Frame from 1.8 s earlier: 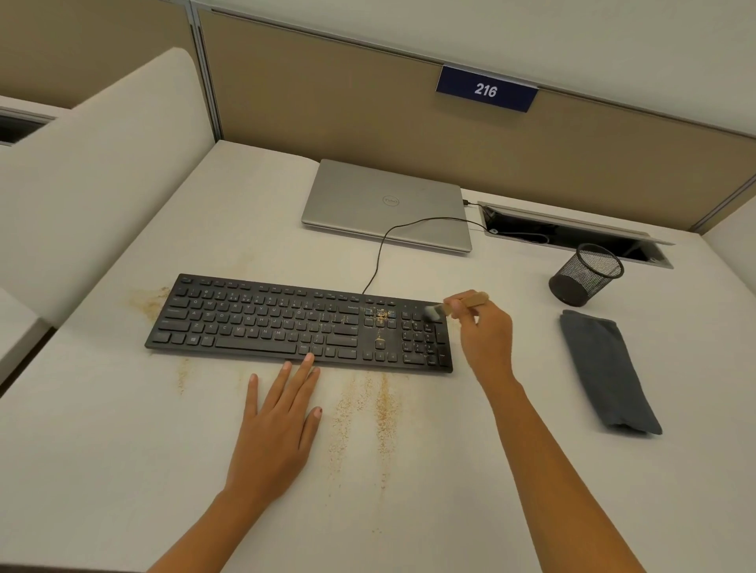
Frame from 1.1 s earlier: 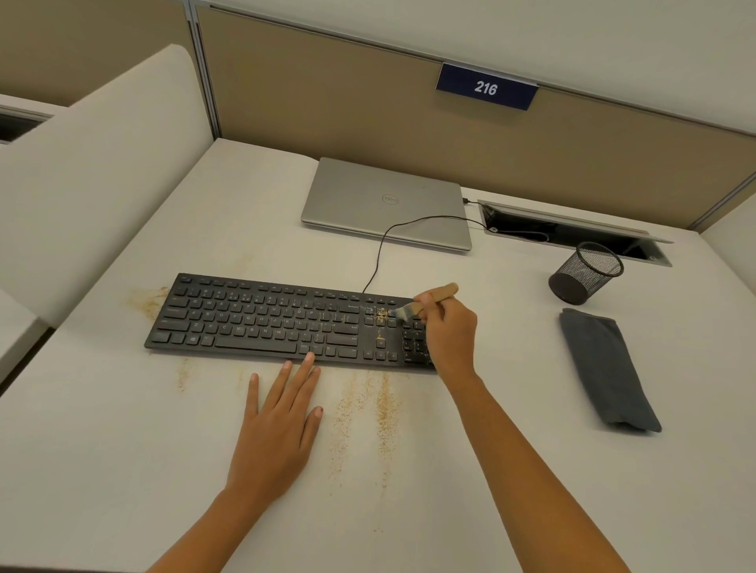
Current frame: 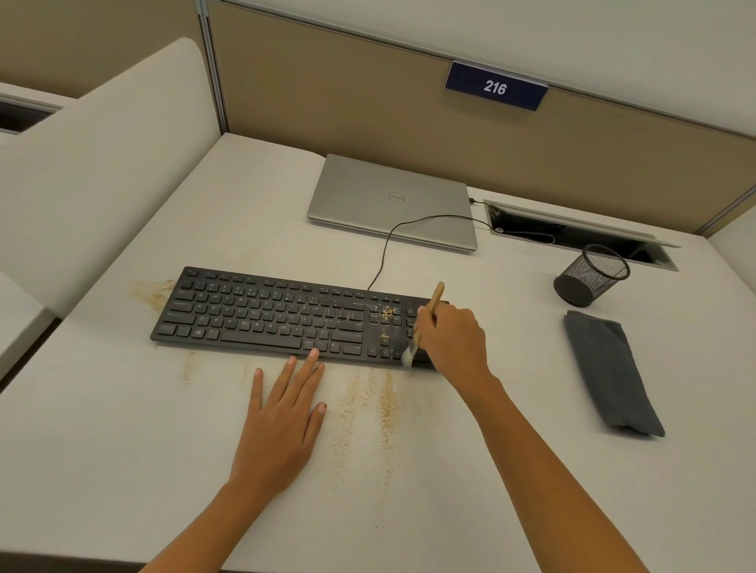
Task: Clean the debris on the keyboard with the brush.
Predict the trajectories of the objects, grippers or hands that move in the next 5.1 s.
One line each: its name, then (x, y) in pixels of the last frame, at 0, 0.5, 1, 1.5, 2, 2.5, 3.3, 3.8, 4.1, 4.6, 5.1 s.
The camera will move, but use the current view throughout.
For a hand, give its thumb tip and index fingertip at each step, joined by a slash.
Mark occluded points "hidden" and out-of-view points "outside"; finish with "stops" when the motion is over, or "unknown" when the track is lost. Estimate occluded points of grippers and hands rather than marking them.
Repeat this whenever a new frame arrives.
small wooden-handled paintbrush: (423, 325) (421, 339) (427, 331) (432, 340) (426, 328) (452, 324) (450, 315) (454, 342) (454, 345) (464, 325) (452, 335)
right hand: (426, 299)/(427, 326) (420, 315)/(424, 343) (424, 329)/(420, 348) (434, 333)/(434, 348) (430, 326)/(416, 331) (459, 306)/(448, 330) (453, 305)/(451, 324) (456, 324)/(451, 346) (459, 335)/(456, 345) (470, 319)/(466, 334) (454, 326)/(443, 333)

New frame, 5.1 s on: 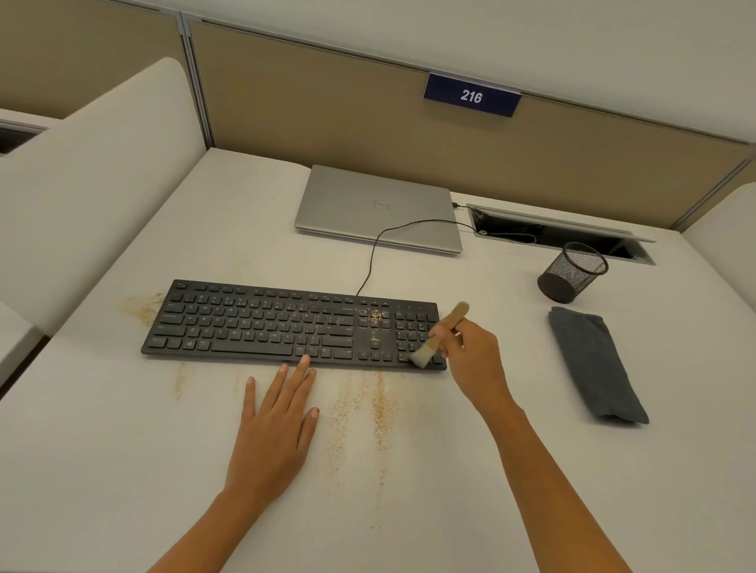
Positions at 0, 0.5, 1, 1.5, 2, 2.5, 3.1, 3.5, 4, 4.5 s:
small wooden-handled paintbrush: (439, 334) (439, 341) (455, 338) (449, 339) (453, 332) (409, 314) (448, 330) (437, 334) (431, 297) (431, 317)
right hand: (442, 325)/(431, 333) (446, 326)/(442, 344) (462, 328)/(457, 356) (454, 335)/(453, 358) (460, 328)/(453, 332) (419, 305)/(414, 316) (449, 309)/(452, 329) (436, 320)/(435, 344) (433, 287)/(433, 308) (432, 312)/(430, 332)

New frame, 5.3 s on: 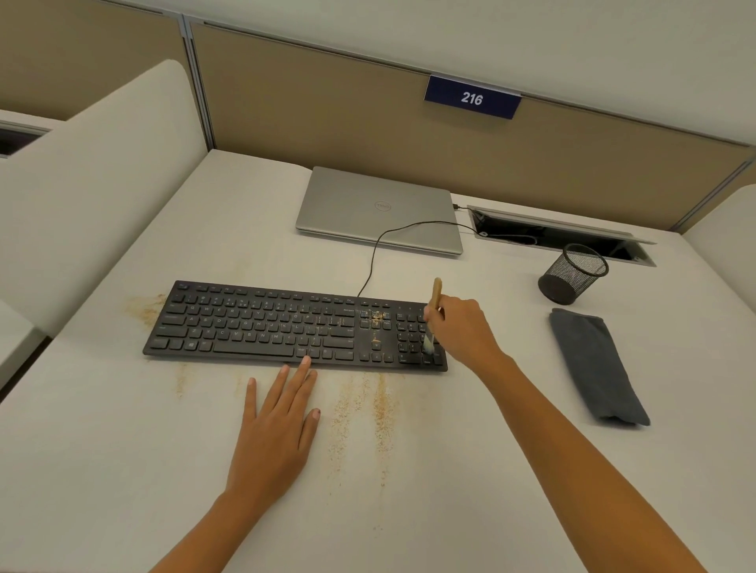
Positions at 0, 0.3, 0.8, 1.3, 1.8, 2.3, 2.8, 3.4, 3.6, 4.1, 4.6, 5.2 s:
small wooden-handled paintbrush: (432, 315) (441, 316) (439, 329) (455, 325) (453, 329) (468, 335) (454, 325) (427, 326) (428, 300) (412, 300) (407, 327) (415, 324)
right hand: (428, 306)/(430, 321) (444, 307)/(436, 319) (448, 315)/(437, 327) (461, 322)/(442, 326) (463, 331)/(443, 332) (470, 334)/(452, 332) (458, 327)/(439, 327) (425, 312)/(416, 330) (426, 295)/(417, 297) (413, 292)/(404, 304) (408, 322)/(406, 339) (408, 318)/(407, 338)

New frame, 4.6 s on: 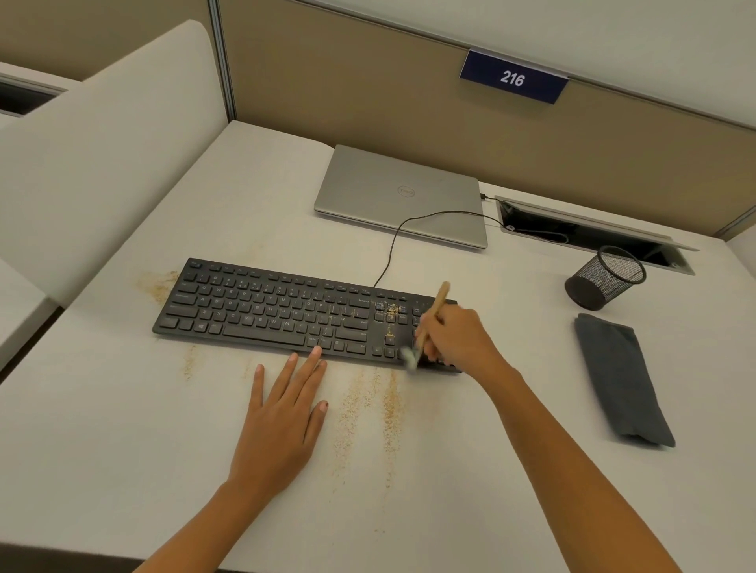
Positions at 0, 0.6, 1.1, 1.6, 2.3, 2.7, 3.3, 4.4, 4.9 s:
small wooden-handled paintbrush: (426, 325) (436, 324) (431, 338) (436, 349) (432, 338) (442, 334) (442, 339) (425, 299) (431, 290)
right hand: (428, 320)/(424, 338) (429, 318)/(426, 337) (426, 336)/(419, 343) (434, 344)/(424, 343) (431, 336)/(425, 337) (441, 331)/(434, 331) (440, 334)/(431, 335) (423, 290)/(414, 306) (434, 281)/(422, 297)

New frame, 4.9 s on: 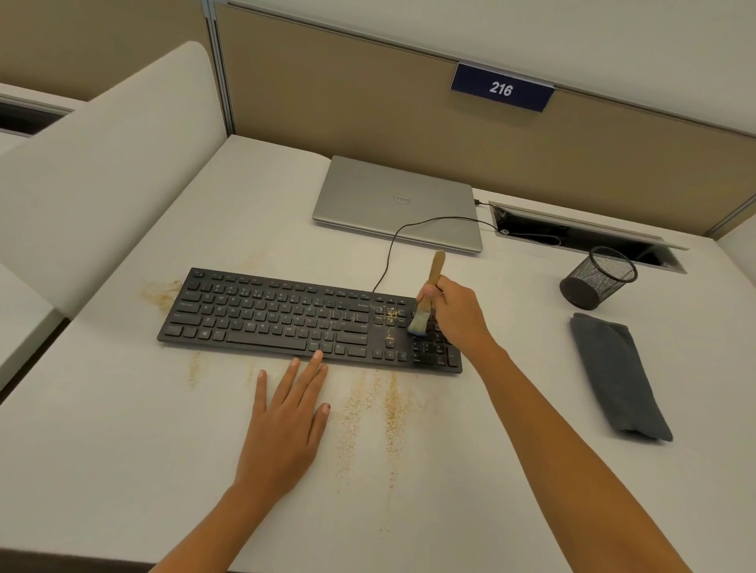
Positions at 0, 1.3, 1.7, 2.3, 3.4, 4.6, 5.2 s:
small wooden-handled paintbrush: (428, 293) (455, 318) (444, 325) (471, 317) (477, 350) (434, 380) (470, 361)
right hand: (430, 284)/(419, 300) (459, 308)/(460, 333) (437, 315)/(432, 328) (471, 318)/(467, 337) (482, 343)/(463, 348) (437, 375)/(418, 373) (472, 359)/(455, 351)

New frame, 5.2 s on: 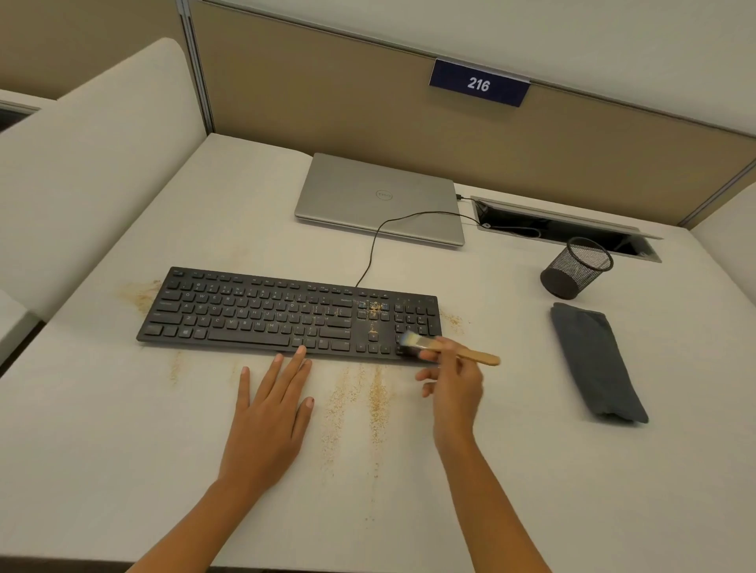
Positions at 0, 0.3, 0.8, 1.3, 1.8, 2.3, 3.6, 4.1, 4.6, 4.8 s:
small wooden-handled paintbrush: (449, 350) (427, 345) (418, 333) (425, 327) (435, 299) (432, 318) (403, 336) (393, 303) (400, 300) (384, 304)
right hand: (451, 348)/(435, 341) (429, 342)/(413, 338) (422, 329)/(405, 330) (434, 324)/(417, 326) (434, 291)/(428, 310) (434, 303)/(425, 319) (403, 322)/(403, 344) (391, 296)/(390, 308) (400, 289)/(395, 297) (382, 300)/(378, 310)

